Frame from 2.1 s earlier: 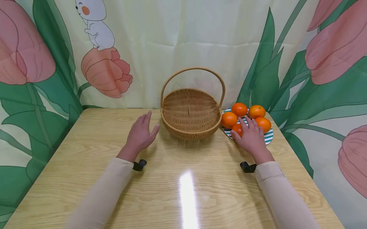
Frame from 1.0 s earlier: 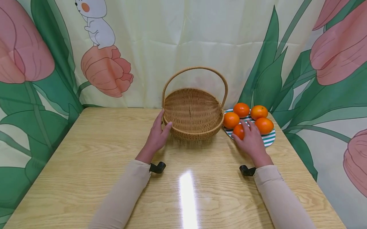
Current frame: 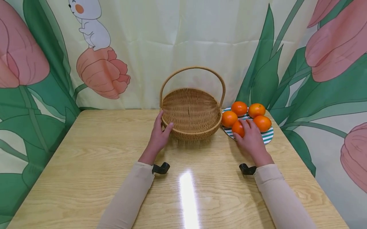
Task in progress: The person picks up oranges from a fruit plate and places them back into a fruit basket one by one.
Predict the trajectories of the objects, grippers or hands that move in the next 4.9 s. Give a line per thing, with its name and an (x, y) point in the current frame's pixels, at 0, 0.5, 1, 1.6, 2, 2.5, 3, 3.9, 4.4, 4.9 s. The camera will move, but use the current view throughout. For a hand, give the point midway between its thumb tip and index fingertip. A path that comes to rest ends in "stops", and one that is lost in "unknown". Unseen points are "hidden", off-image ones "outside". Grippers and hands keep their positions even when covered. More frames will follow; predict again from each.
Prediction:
orange: (239, 128) (239, 122) (232, 115) (224, 112) (217, 113) (208, 119) (202, 125) (201, 129) (197, 121) (197, 121)
right hand: (240, 126) (238, 120) (233, 113) (224, 110) (216, 111) (206, 115) (201, 119) (199, 123) (201, 123) (214, 115)

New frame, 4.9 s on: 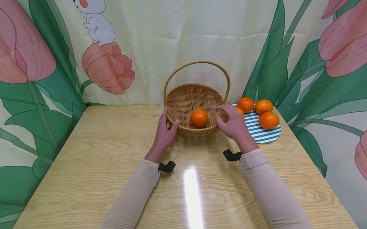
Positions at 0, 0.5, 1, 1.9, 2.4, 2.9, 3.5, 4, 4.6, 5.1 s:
orange: (237, 115) (233, 114) (234, 115) (234, 115) (234, 115) (235, 114) (239, 107) (238, 105) (229, 105) (218, 110)
right hand: (218, 112) (230, 109) (234, 111) (234, 113) (234, 114) (236, 112) (240, 105) (239, 103) (229, 106) (217, 110)

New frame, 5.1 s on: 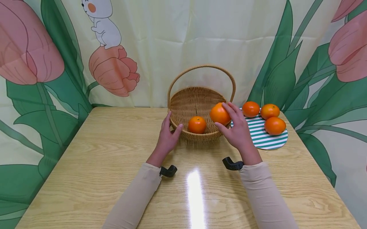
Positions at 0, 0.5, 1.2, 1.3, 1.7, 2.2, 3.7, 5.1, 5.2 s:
orange: (221, 114) (214, 119) (202, 125) stops
orange: (275, 126) (275, 126) (275, 126) (275, 126) (275, 126) (275, 126) (275, 123) (268, 119) (267, 118)
right hand: (221, 114) (215, 119) (214, 123) (215, 123) (215, 123) (232, 116) (272, 118) (270, 116) (268, 115)

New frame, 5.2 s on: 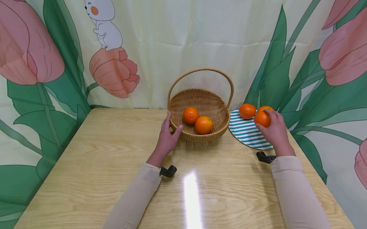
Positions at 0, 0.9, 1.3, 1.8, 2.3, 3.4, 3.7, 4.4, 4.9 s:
orange: (263, 119) (250, 111) (243, 111) (235, 110) (225, 112) (212, 122) (211, 123) (198, 128) (198, 128)
right hand: (264, 116) (250, 110) (242, 109) (234, 109) (223, 112) (210, 122) (208, 124) (213, 123) (223, 122)

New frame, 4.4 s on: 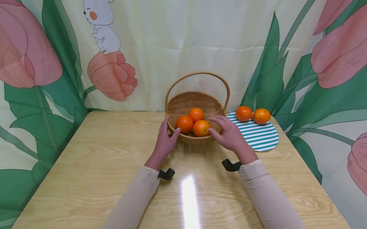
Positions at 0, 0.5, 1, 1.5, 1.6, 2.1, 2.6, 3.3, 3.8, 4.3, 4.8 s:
right hand: (210, 125) (220, 123) (234, 115) (239, 110) (240, 110) (240, 110) (240, 112) stops

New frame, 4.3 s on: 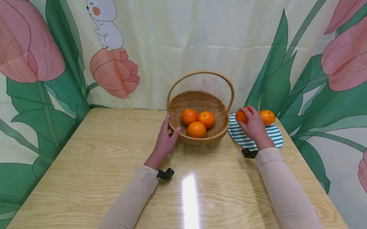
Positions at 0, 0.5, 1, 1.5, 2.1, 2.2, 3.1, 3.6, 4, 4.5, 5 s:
orange: (243, 116) (244, 114) (242, 112) (237, 112) (226, 113) (225, 113) (213, 126) (206, 130) stops
right hand: (242, 115) (241, 114) (240, 111) (235, 111) (223, 114) (222, 114) (214, 122) (219, 122) (227, 119) (237, 114) (245, 111)

